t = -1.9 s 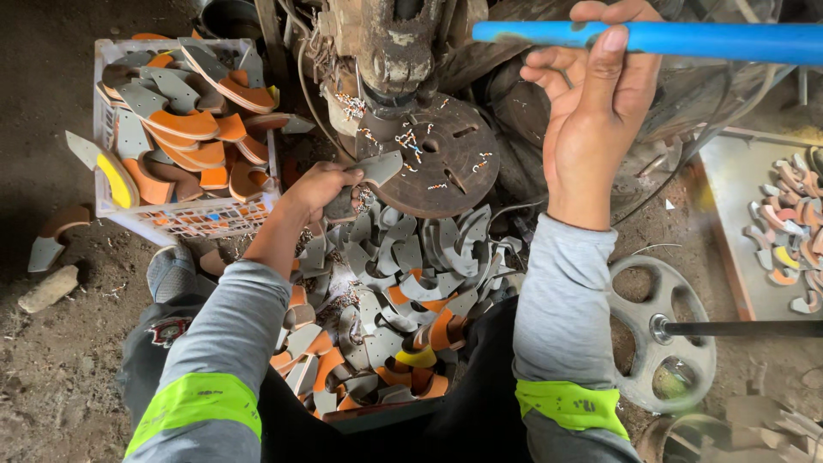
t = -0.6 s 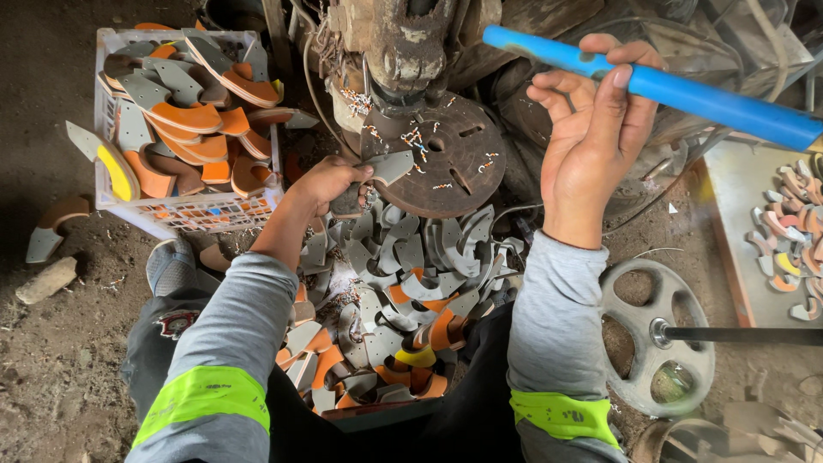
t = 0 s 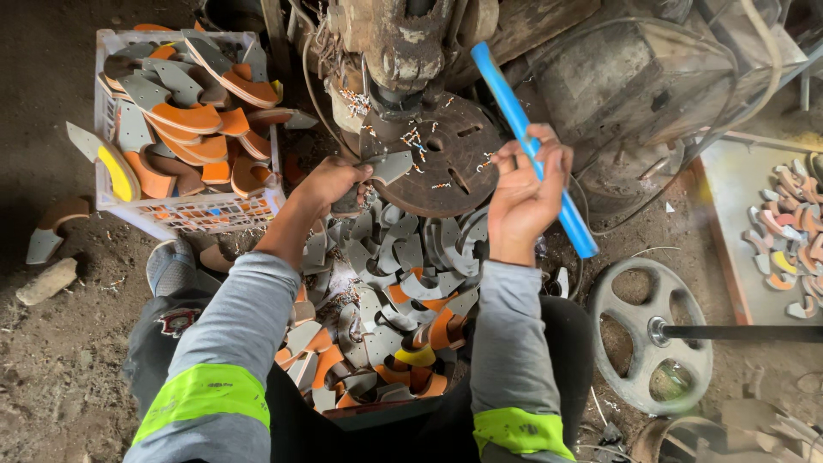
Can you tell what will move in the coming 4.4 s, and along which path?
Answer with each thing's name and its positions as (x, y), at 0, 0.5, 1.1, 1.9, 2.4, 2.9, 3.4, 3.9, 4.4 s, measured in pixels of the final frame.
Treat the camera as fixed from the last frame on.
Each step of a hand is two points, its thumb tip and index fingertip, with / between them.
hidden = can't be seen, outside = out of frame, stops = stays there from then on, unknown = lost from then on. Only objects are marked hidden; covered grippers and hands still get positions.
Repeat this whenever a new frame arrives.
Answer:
blue drill press lever handle: (534, 149) (522, 153) (545, 13) (645, 82) (639, 97) (609, 121) (493, 139) (542, 27) (645, 71)
curved gray and dark piece: (377, 172) (378, 171) (372, 164) (371, 161) (371, 162) (372, 161) (373, 157) (380, 176) (242, 144)
left hand: (372, 169)/(370, 180) (373, 171)/(372, 180) (366, 163)/(368, 171) (365, 161)/(367, 171) (366, 161)/(368, 170) (366, 160)/(367, 170) (365, 161)/(365, 171) (369, 180)/(375, 185) (237, 151)/(242, 151)
right hand: (559, 154)/(542, 157) (548, 158)/(535, 160) outside (597, 70)/(602, 58) (590, 82)/(597, 69) (588, 104)/(587, 98) (519, 169)/(505, 160) (629, 45)/(629, 23) (628, 77)/(624, 58)

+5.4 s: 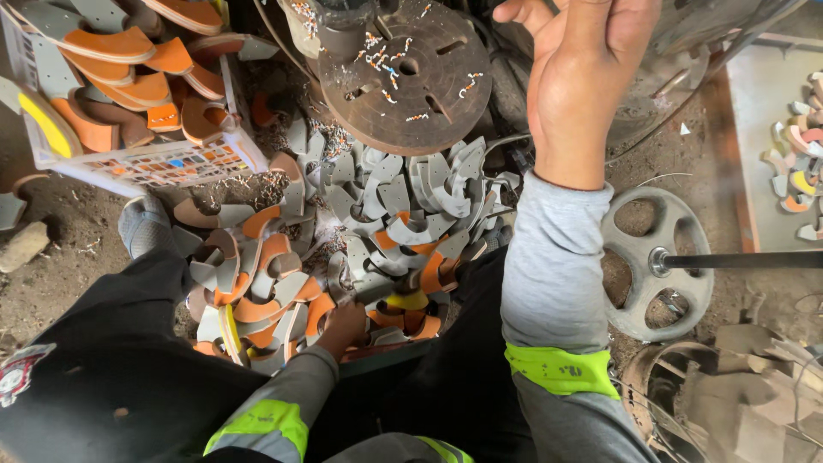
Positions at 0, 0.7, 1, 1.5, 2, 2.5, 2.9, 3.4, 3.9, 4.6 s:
blue drill press lever handle: hidden outside outside outside outside outside outside (610, 7) (504, 72) outside
curved gray and orange piece: hidden hidden (406, 250) (320, 168) (319, 126) stops
left hand: (361, 328)/(356, 312) (376, 306)/(372, 298) (401, 269)/(406, 242) (317, 183)/(320, 176) (313, 119)/(312, 140) (309, 112)/(308, 135) (309, 113)/(311, 133) (309, 115)/(310, 136) (313, 115)/(312, 139) (312, 118)/(322, 132)
right hand: outside outside outside outside outside outside outside outside (536, 83)/(519, 84) outside

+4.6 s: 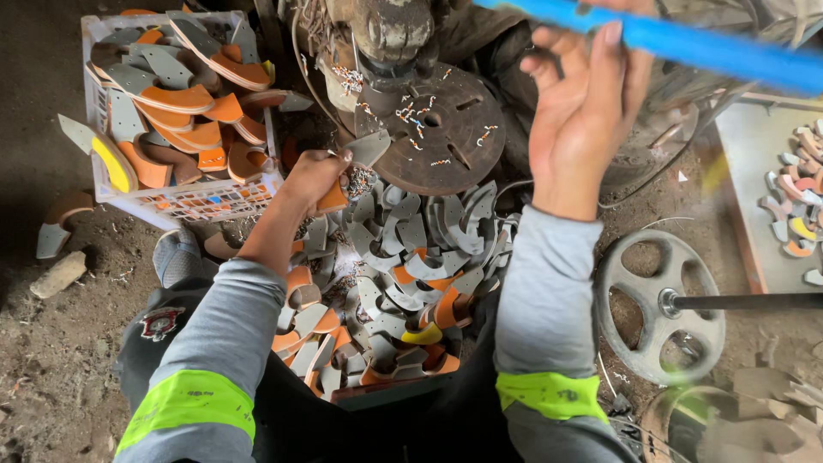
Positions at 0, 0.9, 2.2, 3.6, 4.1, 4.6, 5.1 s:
blue drill press lever handle: (662, 39) (677, 6) (595, 90) (701, 36) (718, 44) (735, 53) (753, 62)
curved gray and orange piece: (355, 156) (366, 146) (369, 147) (362, 255) (378, 243) stops
left hand: (350, 154)/(357, 166) (361, 143)/(368, 155) (364, 144)/(368, 157) (363, 251)/(362, 245) (380, 341)/(372, 343) (410, 340)/(403, 334) (418, 261)/(420, 255)
right hand: (606, 45)/(602, 32) (614, 14)/outside (587, 75)/(576, 70) (617, 31)/(619, 11) (604, 50)/(607, 44) (607, 57)/(598, 58) (608, 39)/(602, 29)

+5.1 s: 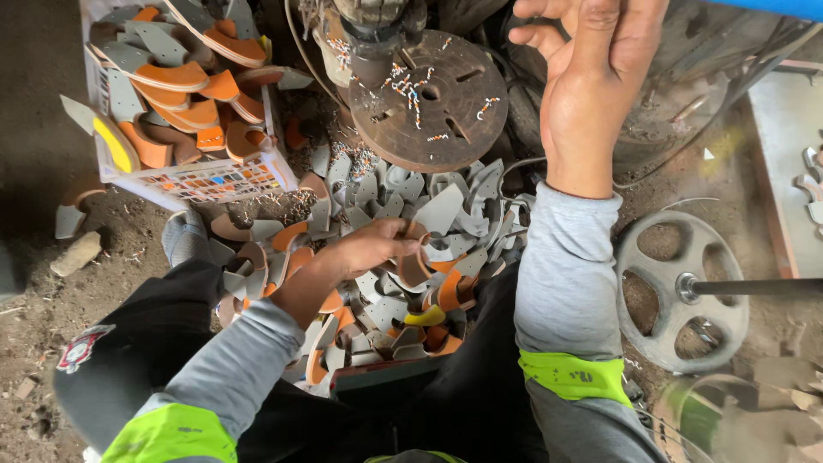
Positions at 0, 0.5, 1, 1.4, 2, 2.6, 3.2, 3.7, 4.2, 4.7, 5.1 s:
blue drill press lever handle: (772, 6) outside outside outside outside (608, 46) (496, 89) (538, 86) outside outside outside
curved gray and brown piece: (424, 229) (342, 163) (345, 143) (343, 140) (342, 141) (341, 141) (344, 141) (345, 142) (360, 136) stops
left hand: (417, 244)/(420, 238) (346, 162)/(345, 176) (343, 140)/(344, 154) (341, 138)/(343, 152) (340, 138)/(342, 151) (340, 139)/(341, 154) (344, 140)/(344, 154) (343, 140)/(348, 150) (357, 134)/(357, 148) stops
right hand: outside outside outside outside outside (609, 17)/(589, 17) (533, 119)/(513, 108) (567, 94)/(548, 82) outside outside outside

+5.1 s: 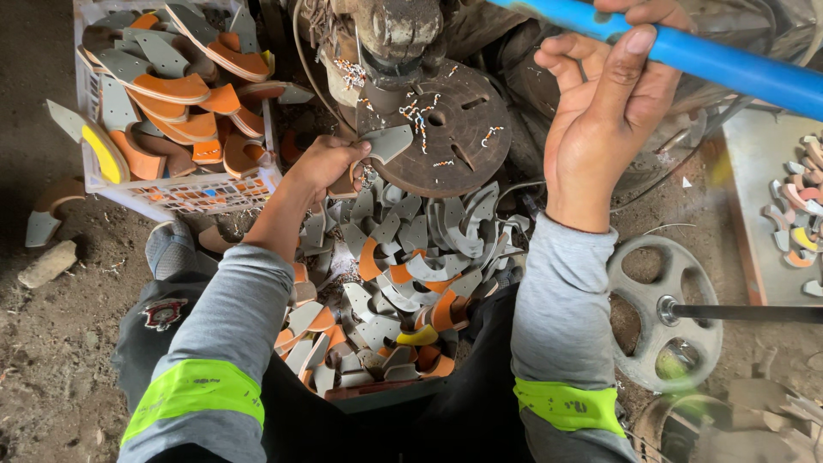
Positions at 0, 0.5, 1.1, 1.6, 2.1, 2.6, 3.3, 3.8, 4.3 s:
blue drill press lever handle: (671, 49) (662, 51) (551, 122) (513, 113) (592, 83) (740, 26) (537, 123) (587, 118) (749, 62)
curved gray and brown piece: (372, 149) (372, 149) (373, 149) (376, 143) (370, 140) (369, 138) (369, 138) (371, 136) (366, 243)
left hand: (370, 146)/(368, 163) (370, 146)/(370, 161) (370, 147)/(368, 162) (371, 146)/(369, 160) (364, 139)/(368, 150) (365, 134)/(368, 148) (366, 132)/(370, 143) (367, 132)/(372, 142) (358, 247)/(361, 243)
right hand: (644, 40)/(630, 28) (642, 40)/(626, 28) (583, 119)/(558, 137) (547, 135)/(531, 121) outside (645, 14)/(639, 4) (558, 137)/(547, 129) (582, 122)/(579, 100) (648, 49)/(649, 33)

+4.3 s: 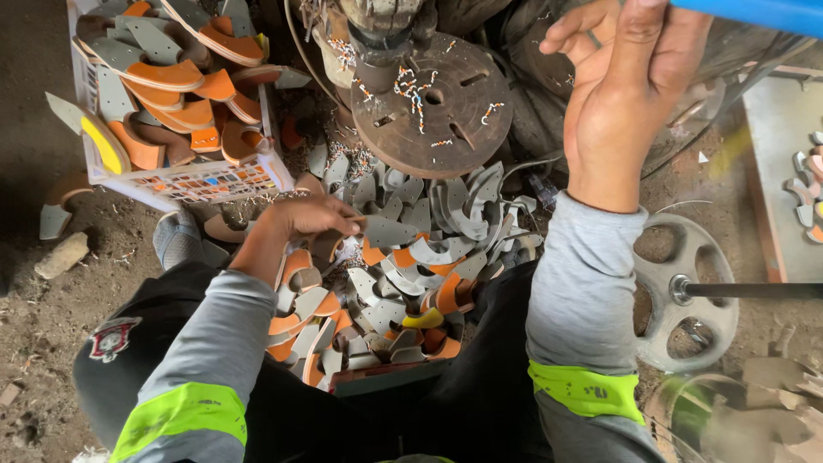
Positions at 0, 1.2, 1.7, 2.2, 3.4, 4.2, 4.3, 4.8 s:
blue drill press lever handle: (765, 13) hidden hidden hidden hidden outside outside outside
curved gray and orange piece: hidden hidden hidden hidden (326, 238) (362, 166) (360, 164) (348, 147)
left hand: (356, 233)/(360, 230) (232, 159)/(240, 167) (395, 328)/(386, 330) (424, 341)/(424, 339) (325, 249)/(326, 217) (361, 165)/(366, 150) (360, 166)/(365, 152) (351, 150)/(359, 138)

